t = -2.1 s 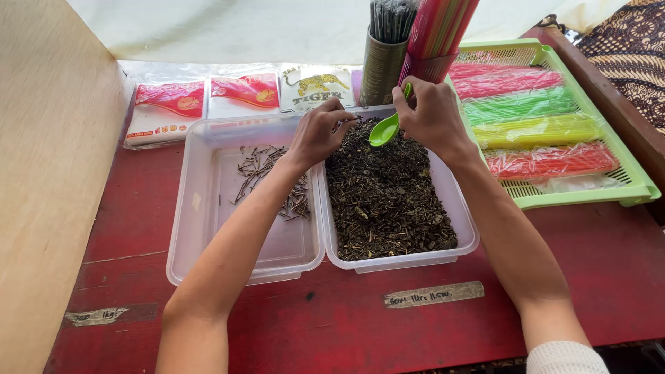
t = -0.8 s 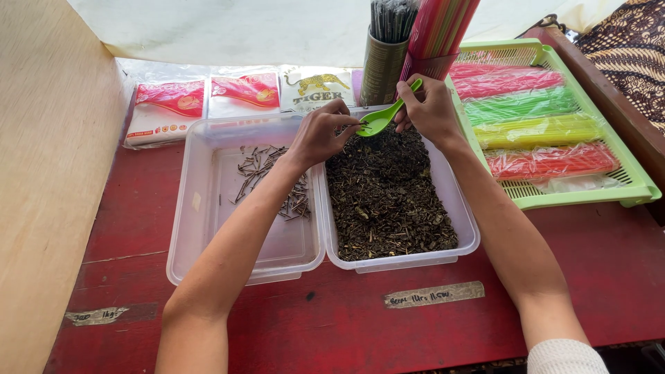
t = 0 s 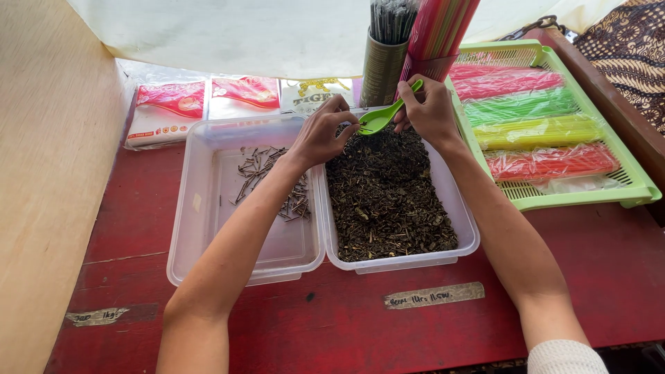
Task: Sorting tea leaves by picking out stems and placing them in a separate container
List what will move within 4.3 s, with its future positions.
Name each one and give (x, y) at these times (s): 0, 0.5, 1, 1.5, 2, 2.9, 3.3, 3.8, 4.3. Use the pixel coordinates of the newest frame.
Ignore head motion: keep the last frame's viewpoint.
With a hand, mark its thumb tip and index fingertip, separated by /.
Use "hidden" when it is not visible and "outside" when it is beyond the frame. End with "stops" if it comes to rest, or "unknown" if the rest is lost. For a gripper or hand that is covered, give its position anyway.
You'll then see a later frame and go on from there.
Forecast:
green plastic spoon: (387, 114) (390, 116) (389, 120) (387, 118) (387, 120) (380, 113) (364, 130) hidden hidden
small brown tea stem: (364, 126) (351, 114) (346, 108) (303, 139) (262, 207) hidden hidden hidden hidden
left hand: (356, 128)/(358, 127) (349, 117)/(350, 119) (346, 109)/(345, 111) (301, 144)/(299, 145) (260, 207)/(260, 204) (365, 113)/(365, 117) (357, 107)/(359, 111) (357, 110)/(358, 113) (357, 113)/(359, 115)
right hand: (401, 84)/(395, 103) (406, 85)/(400, 104) (403, 87)/(399, 105) (400, 89)/(397, 106) (399, 90)/(396, 105) (405, 115)/(388, 107) (388, 131)/(367, 129) (382, 147)/(371, 151) (386, 140)/(371, 145)

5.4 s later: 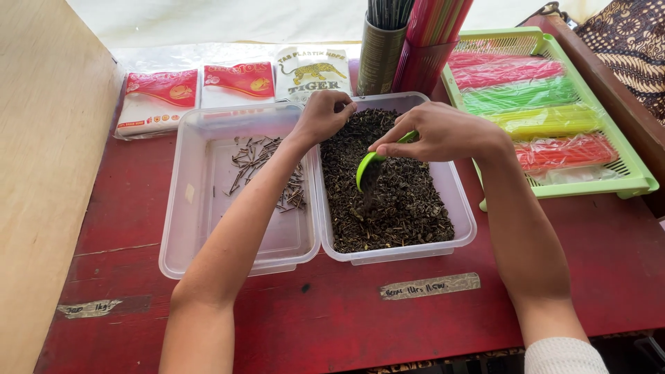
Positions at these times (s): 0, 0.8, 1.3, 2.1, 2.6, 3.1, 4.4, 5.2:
green plastic spoon: (377, 159) (378, 221) (367, 173) (377, 182) (359, 219) (361, 174) (416, 173) (382, 155)
right hand: (378, 153)/(369, 155) (378, 223)/(374, 217) (370, 172)/(372, 168) (385, 182)/(378, 176) (371, 220)/(372, 216) (373, 176)/(380, 178) (425, 168)/(431, 168) (388, 151)/(387, 151)

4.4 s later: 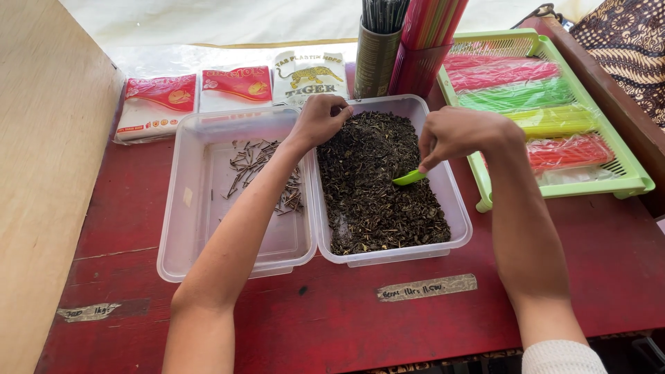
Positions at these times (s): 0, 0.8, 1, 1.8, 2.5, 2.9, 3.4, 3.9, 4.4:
green plastic spoon: (414, 176) (379, 158) (375, 144) (399, 101) (406, 111) (392, 117) (386, 111) (385, 109) (370, 118)
right hand: (422, 170)/(428, 170) (385, 154)/(384, 154) (380, 142)/(382, 142) (405, 114)/(400, 98) (413, 113)/(411, 109) (400, 116)/(398, 120) (393, 112)/(385, 112) (390, 111)/(382, 108) (381, 123)/(376, 121)

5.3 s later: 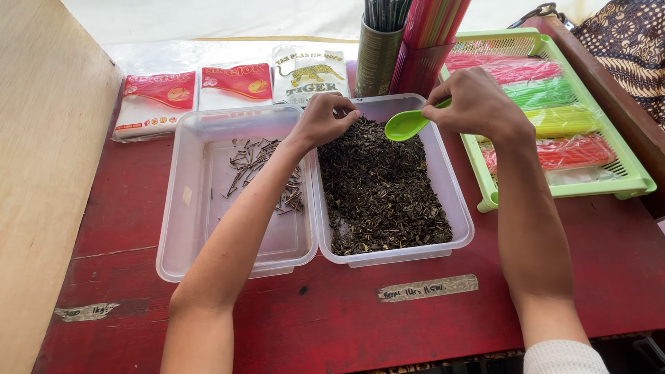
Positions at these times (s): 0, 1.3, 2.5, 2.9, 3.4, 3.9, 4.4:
green plastic spoon: (415, 121) (397, 152) (403, 106) (399, 107) stops
left hand: (358, 114)/(360, 116) (357, 114)/(359, 117) (366, 120)/(377, 102) (367, 120)/(377, 107) (369, 120)/(374, 112) (366, 114)/(365, 113) (368, 118)/(364, 114)
right hand: (426, 110)/(426, 110) (406, 139)/(408, 151) (418, 102)/(416, 107) (410, 105)/(411, 106) stops

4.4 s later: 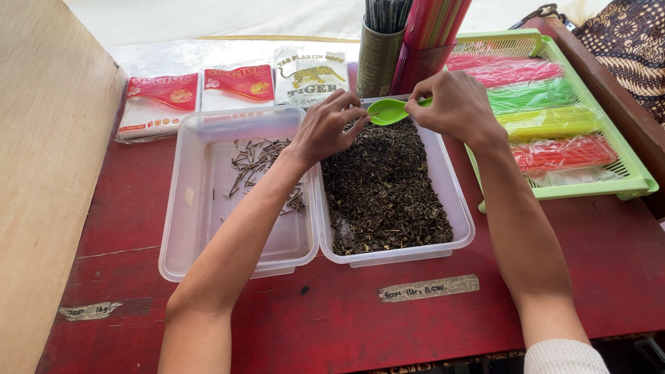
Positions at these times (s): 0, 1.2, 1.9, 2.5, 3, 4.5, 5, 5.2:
left hand: (369, 120)/(366, 116) (366, 127)/(375, 120) (366, 129)/(377, 120) (364, 129)/(376, 125) (365, 130)/(379, 124) (363, 125)/(365, 123) (354, 113)/(369, 107) (355, 118)/(366, 113)
right hand: (410, 107)/(409, 109) (410, 107)/(409, 114) (411, 108)/(408, 114) (410, 107)/(406, 114) (411, 109)/(407, 116) (410, 108)/(406, 113) (412, 95)/(408, 96) (405, 82)/(407, 89)

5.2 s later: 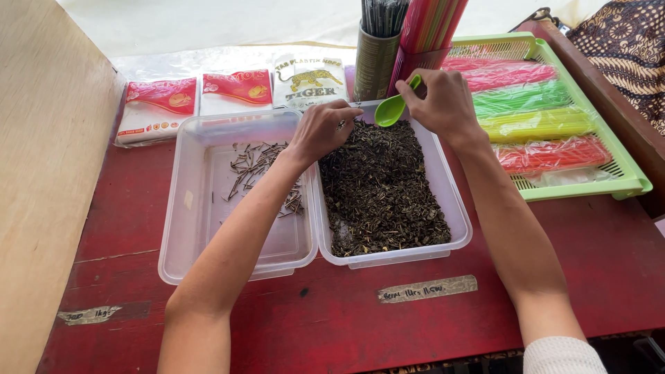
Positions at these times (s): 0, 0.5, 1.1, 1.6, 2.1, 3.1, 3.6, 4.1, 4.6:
green plastic spoon: (396, 105) (408, 102) (387, 116) (378, 113) (378, 111) (380, 117) (381, 119) (396, 107) (412, 141)
left hand: (352, 121)/(363, 117) (353, 122)/(363, 116) (353, 117)/(359, 111) (353, 115)/(358, 109) (352, 118)/(362, 113) (350, 109)/(353, 102) stops
right hand: (401, 85)/(402, 92) (405, 89)/(411, 98) (387, 98)/(394, 112) (377, 104)/(379, 113) (377, 101)/(381, 113) (380, 99)/(389, 117) (381, 101)/(395, 123) (396, 80)/(408, 99) (410, 109)/(415, 124)

